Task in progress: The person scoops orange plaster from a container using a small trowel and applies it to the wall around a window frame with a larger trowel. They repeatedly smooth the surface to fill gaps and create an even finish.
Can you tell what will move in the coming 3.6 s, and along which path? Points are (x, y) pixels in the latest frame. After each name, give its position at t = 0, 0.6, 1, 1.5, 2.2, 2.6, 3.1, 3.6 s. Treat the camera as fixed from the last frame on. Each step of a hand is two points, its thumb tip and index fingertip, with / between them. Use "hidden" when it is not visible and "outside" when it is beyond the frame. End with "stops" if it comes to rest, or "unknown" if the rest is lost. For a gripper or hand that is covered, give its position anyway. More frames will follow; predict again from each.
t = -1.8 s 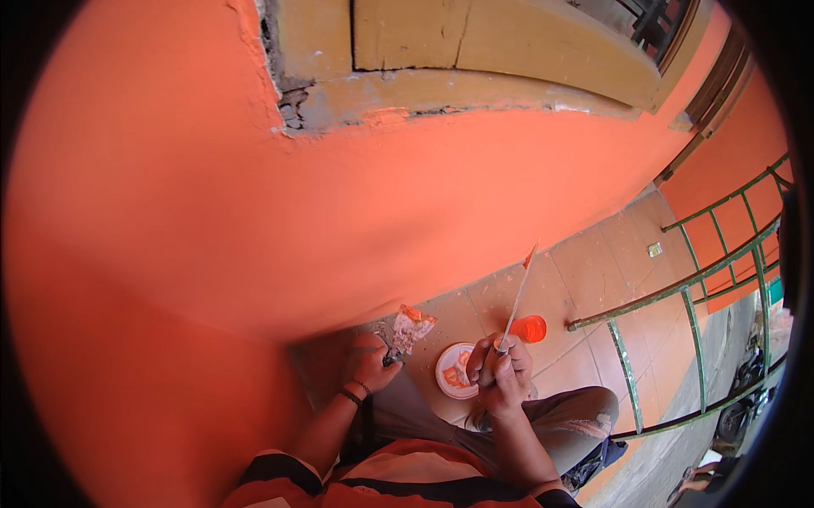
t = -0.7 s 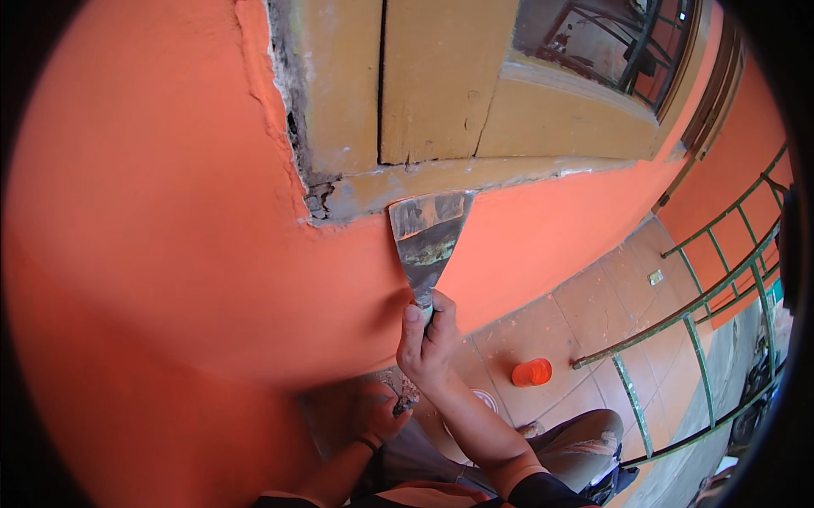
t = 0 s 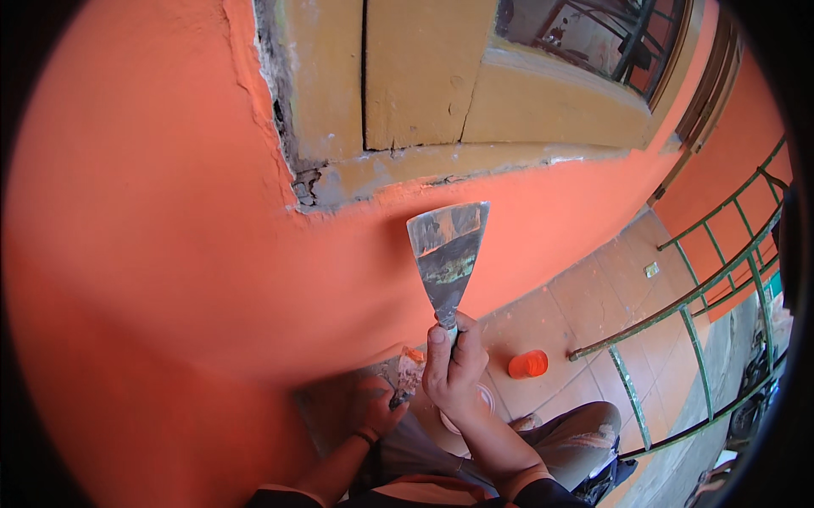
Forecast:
wide steel putty knife with pale handle: (446, 271) (427, 240) (432, 257) (436, 261) (440, 261) (438, 252) (431, 261) (434, 301)
right hand: (426, 330)/(442, 311) (406, 283)/(419, 270) (417, 307)/(433, 295) (431, 330)/(448, 319) (427, 322)/(444, 308) (425, 310)/(440, 297) (423, 321)/(438, 309) (433, 357)/(443, 345)

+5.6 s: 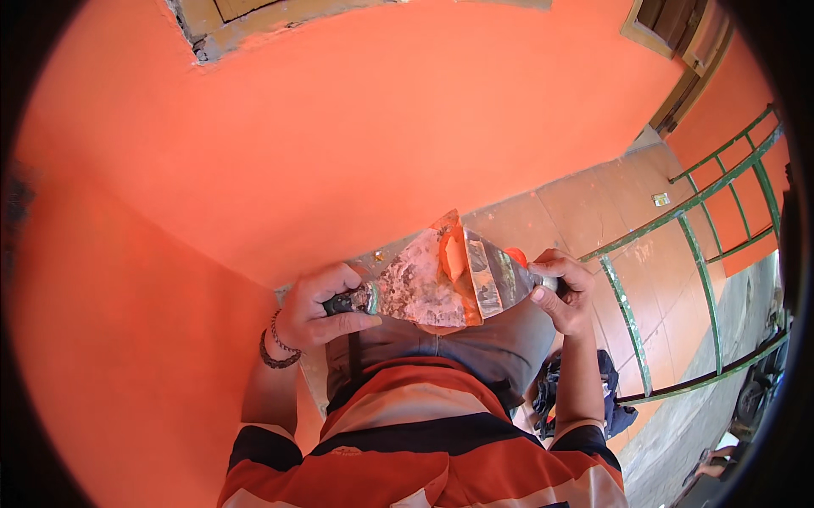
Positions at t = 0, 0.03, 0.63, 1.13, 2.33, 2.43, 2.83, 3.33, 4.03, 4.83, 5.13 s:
wide steel putty knife with pale handle: (501, 278) (502, 281) (563, 265) (540, 257) (460, 211) (445, 190) (379, 124) (354, 84) (339, 89) (341, 86) (332, 89)
plaster-crusted putty knife with dark handle: (410, 286) (408, 287) (405, 290) (400, 289) (369, 266) (386, 267) (410, 263) (413, 279) (436, 254) (445, 258) (437, 254)
left hand: (369, 324)/(352, 302) (369, 324)/(353, 303) (357, 321)/(344, 296) (349, 318)/(338, 293) (366, 296)/(352, 292) (382, 297)/(369, 291) (403, 292)/(395, 280) (415, 290)/(406, 280) stops
right hand: (531, 292)/(535, 271) (526, 295)/(530, 274) (619, 276)/(629, 246) (610, 268)/(614, 232) (509, 233)/(481, 233) (486, 225)/(456, 218) (376, 175)/(381, 140) (344, 135)/(360, 100) (328, 138)/(345, 105) (331, 146)/(342, 108) (324, 142)/(337, 108)

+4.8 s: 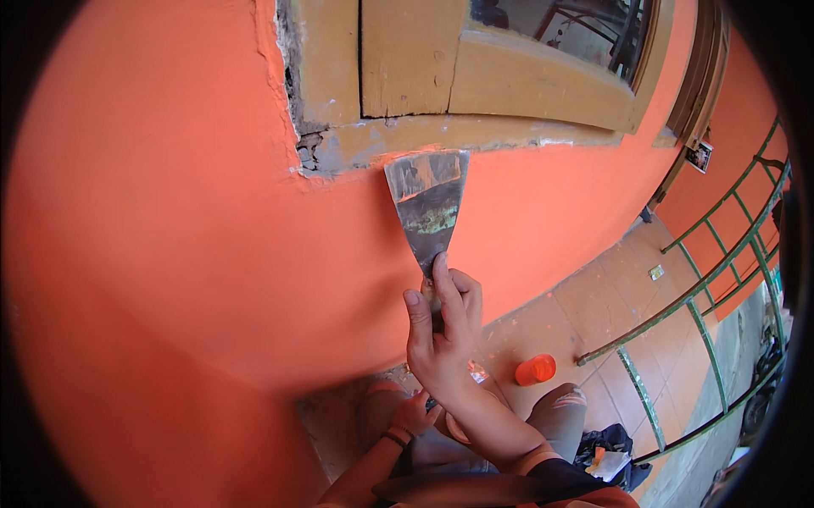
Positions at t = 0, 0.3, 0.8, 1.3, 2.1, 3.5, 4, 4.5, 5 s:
wide steel putty knife with pale handle: (430, 224) (415, 222) (426, 224) (435, 211) (433, 222) (535, 342) (562, 378) (568, 404) (553, 389)
plaster-crusted putty knife with dark handle: (472, 373) (463, 368) (470, 371) (437, 397) (436, 397) (435, 380) (485, 403) (502, 398) (497, 400)
left hand: (440, 407)/(432, 394) (438, 406)/(431, 393) (439, 406)/(431, 395) (442, 404)/(432, 394) (441, 403)/(429, 397) (427, 410)/(418, 399) (456, 437)/(442, 415) (471, 428)/(464, 407) (467, 431)/(454, 413)
right hand: (411, 294)/(435, 256) (399, 286)/(424, 251) (412, 291)/(435, 254) (414, 270)/(440, 237) (426, 289)/(447, 253) (565, 380)/(538, 372) (575, 410)/(573, 389) (586, 434)/(588, 415) (573, 415)/(572, 399)

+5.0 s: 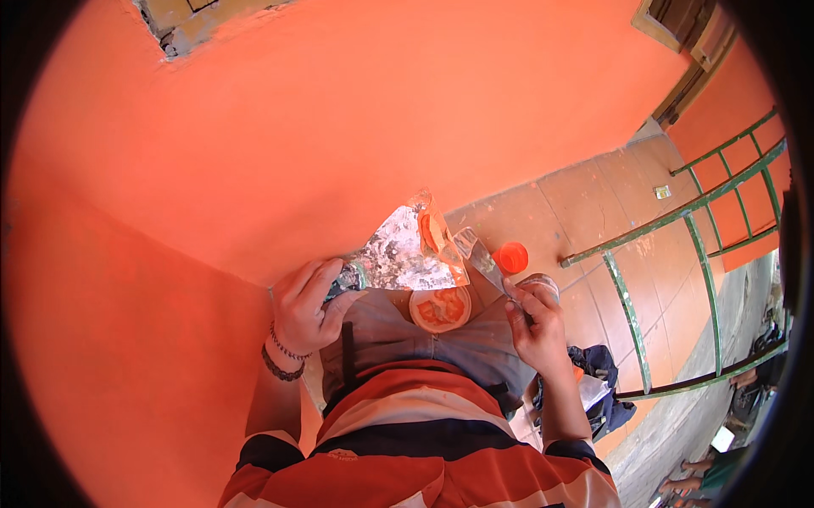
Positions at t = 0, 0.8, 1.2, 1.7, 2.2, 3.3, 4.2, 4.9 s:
wide steel putty knife with pale handle: (486, 265) (478, 271) (467, 270) (494, 248) (415, 172) (323, 60) (314, 61) (322, 64)
plaster-crusted putty knife with dark handle: (394, 259) (376, 260) (374, 260) (338, 230) (374, 255) (376, 267) stops
left hand: (358, 290)/(341, 265) (338, 295)/(325, 265) (336, 294)/(323, 266) (316, 268)/(302, 246) (364, 278)/(353, 272) (374, 285)/(364, 280) stops
right hand: (512, 305)/(509, 282) (540, 325)/(524, 290) (527, 315)/(507, 287) (535, 279)/(520, 272) (453, 212)/(421, 202) (313, 121)/(322, 81) (300, 117)/(311, 82) (314, 122)/(320, 86)

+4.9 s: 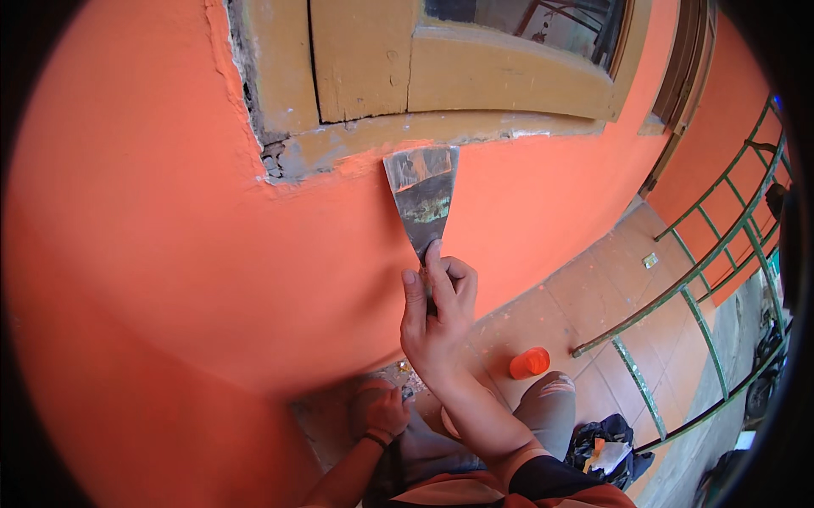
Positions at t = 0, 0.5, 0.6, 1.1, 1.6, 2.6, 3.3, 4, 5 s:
wide steel putty knife with pale handle: (425, 213) (420, 227) (421, 232) (425, 232) (428, 219) (412, 221) (424, 245) (420, 225) (397, 238)
right hand: (411, 275)/(431, 242) (413, 285)/(428, 252) (414, 288)/(431, 256) (417, 292)/(432, 258) (433, 291)/(444, 249) (413, 297)/(426, 251) (422, 315)/(436, 274) (414, 285)/(431, 251) (397, 295)/(410, 263)

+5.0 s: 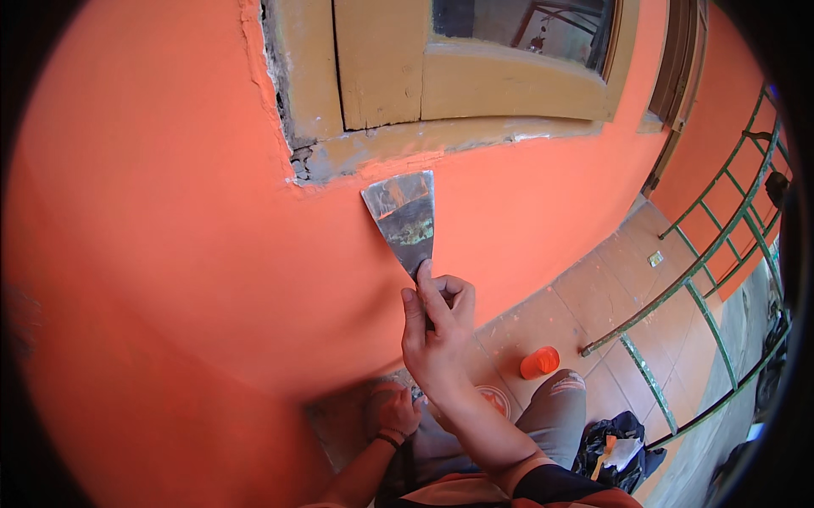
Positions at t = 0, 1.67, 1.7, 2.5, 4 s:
wide steel putty knife with pale handle: (410, 236) (421, 236) (421, 240) (567, 348) (563, 387)
plaster-crusted putty knife with dark handle: (416, 392) (413, 396) (413, 396) (444, 380) (501, 386)
left hand: (422, 399)/(410, 395) (419, 405)/(407, 399) (419, 404)/(407, 399) (428, 406)/(420, 395) (471, 415)/(466, 393)
right hand: (410, 290)/(422, 259) (422, 300)/(437, 263) (424, 304)/(439, 266) (582, 383)/(562, 374) (581, 417)/(583, 397)

